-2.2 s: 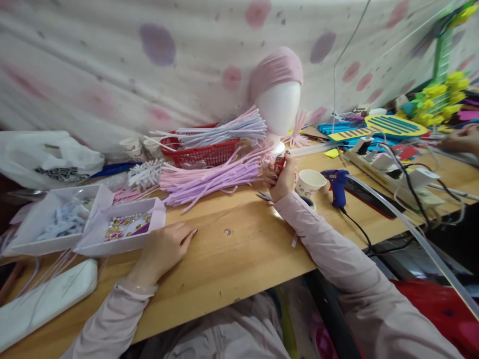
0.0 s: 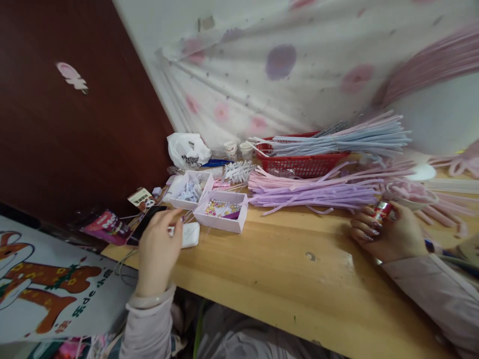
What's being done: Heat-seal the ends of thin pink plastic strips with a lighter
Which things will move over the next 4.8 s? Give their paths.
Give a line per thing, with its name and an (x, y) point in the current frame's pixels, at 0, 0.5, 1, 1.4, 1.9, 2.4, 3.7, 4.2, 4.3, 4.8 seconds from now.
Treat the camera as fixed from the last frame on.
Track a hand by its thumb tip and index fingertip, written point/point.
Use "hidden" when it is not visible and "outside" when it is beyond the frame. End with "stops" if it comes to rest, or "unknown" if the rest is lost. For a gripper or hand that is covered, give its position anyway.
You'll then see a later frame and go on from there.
red lighter: (382, 212) (379, 214) (379, 213) (379, 214) (371, 206) (388, 209) (384, 211) (369, 214) (368, 215) (361, 220)
thin pink plastic strip: (186, 216) (185, 218) (189, 218) (188, 214) (280, 187) (315, 221) (327, 217) (322, 210) (313, 206) (317, 206)
left hand: (179, 220)/(182, 210) (182, 221)/(183, 215) (191, 222)/(188, 221) (182, 219)/(184, 220) (274, 192)/(275, 192) (309, 223)/(313, 222) (315, 222)/(319, 224) (312, 206)/(312, 208) (303, 205)/(303, 205) (301, 212)/(308, 206)
right hand: (376, 202)/(383, 214) (373, 207)/(383, 215) (372, 209)/(378, 213) (372, 201)/(376, 215) (357, 204)/(339, 203) (363, 203)/(350, 205) (357, 206)/(354, 216) (364, 195)/(354, 220) (366, 196)/(358, 222) (356, 206)/(357, 220)

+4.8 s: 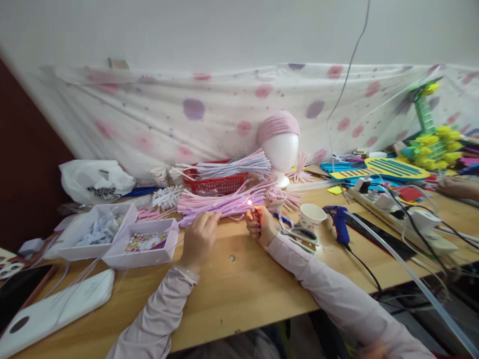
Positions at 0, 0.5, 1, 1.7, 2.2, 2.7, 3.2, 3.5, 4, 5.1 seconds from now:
red lighter: (255, 216) (259, 213) (256, 215) (252, 217) (253, 212) (252, 210) (244, 213) stops
right hand: (252, 208)/(253, 217) (256, 204)/(256, 214) (253, 207)/(253, 216) (249, 209)/(250, 221) (253, 205)/(250, 216) (252, 202)/(250, 208) (242, 211)/(238, 218) (246, 209)/(242, 216) stops

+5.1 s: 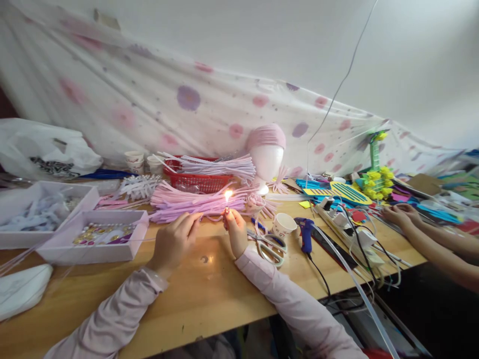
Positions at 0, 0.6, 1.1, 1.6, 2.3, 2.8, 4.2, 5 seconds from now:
red lighter: (228, 213) (219, 218) (225, 219) (222, 217) (228, 213) (230, 216) (227, 224) (229, 218)
right hand: (227, 210)/(222, 218) (219, 216)/(216, 221) (227, 211)/(223, 222) (222, 215)/(216, 218) (229, 211)/(223, 215) (230, 211)/(228, 220) (225, 212)/(222, 230) (229, 208)/(225, 220)

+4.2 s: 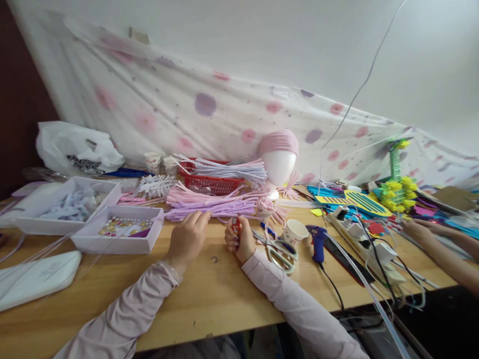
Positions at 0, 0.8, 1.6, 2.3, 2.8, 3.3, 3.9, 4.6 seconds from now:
red lighter: (238, 226) (241, 220) (245, 220) (232, 227) (242, 220) (242, 221) (245, 221) (241, 223)
right hand: (237, 215)/(233, 232) (241, 211)/(236, 222) (246, 208)/(241, 219) (230, 217)/(228, 231) (243, 210)/(239, 221) (242, 210)/(238, 221) (246, 210)/(241, 220) (241, 210)/(237, 223)

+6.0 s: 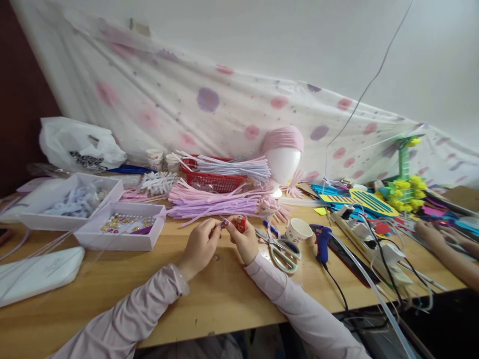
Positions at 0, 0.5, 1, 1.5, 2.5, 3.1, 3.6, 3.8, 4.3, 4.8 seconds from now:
red lighter: (239, 223) (242, 224) (244, 220) (243, 223) (249, 218) (248, 220) (245, 219) (233, 226) (229, 225) (228, 221)
thin pink plastic strip: (223, 220) (224, 223) (226, 220) (227, 221) (228, 221) (229, 224) (223, 222) (215, 221) (210, 219) (212, 219)
left hand: (220, 225)/(221, 235) (225, 225)/(223, 235) (224, 223)/(224, 229) (221, 225)/(225, 229) (222, 226)/(225, 231) (225, 226)/(228, 229) (213, 231)/(214, 236) (205, 233)/(207, 236) (200, 229)/(204, 228) (202, 228)/(203, 230)
right hand: (226, 222)/(228, 225) (227, 221)/(226, 223) (235, 216)/(234, 222) (243, 213)/(238, 224) (249, 209)/(243, 220) (233, 217)/(235, 220) (231, 217)/(238, 224) (229, 214)/(223, 226) (228, 218)/(225, 229) (228, 219)/(222, 226)

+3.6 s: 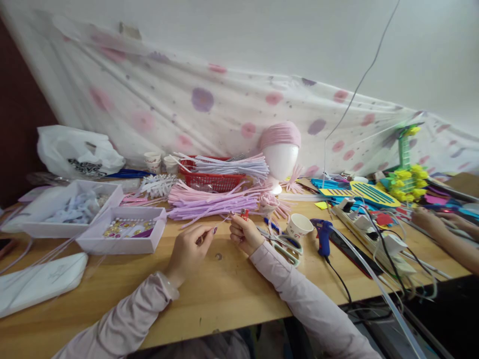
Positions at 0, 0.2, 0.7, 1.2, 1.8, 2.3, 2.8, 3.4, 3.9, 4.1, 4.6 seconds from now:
red lighter: (245, 216) (233, 225) (229, 224) (227, 220) (224, 221) (222, 222) (221, 224) (221, 223) (219, 226) (226, 219) (225, 220)
thin pink plastic strip: (223, 221) (215, 221) (210, 218) (211, 218) (211, 221) (210, 221) (210, 221) (211, 222) (210, 224) (214, 222) (214, 222)
left hand: (213, 231)/(215, 236) (205, 233)/(207, 236) (200, 229)/(204, 228) (202, 228)/(203, 230) (204, 229)/(204, 233) stops
right hand: (230, 215)/(237, 222) (228, 213)/(223, 225) (227, 217)/(225, 228) (227, 217)/(222, 225) (224, 220)/(221, 226) (223, 222)/(219, 228) (221, 223)/(220, 229) (221, 223)/(221, 229) (218, 226)/(217, 231) (226, 219)/(225, 225) (226, 219)/(224, 226)

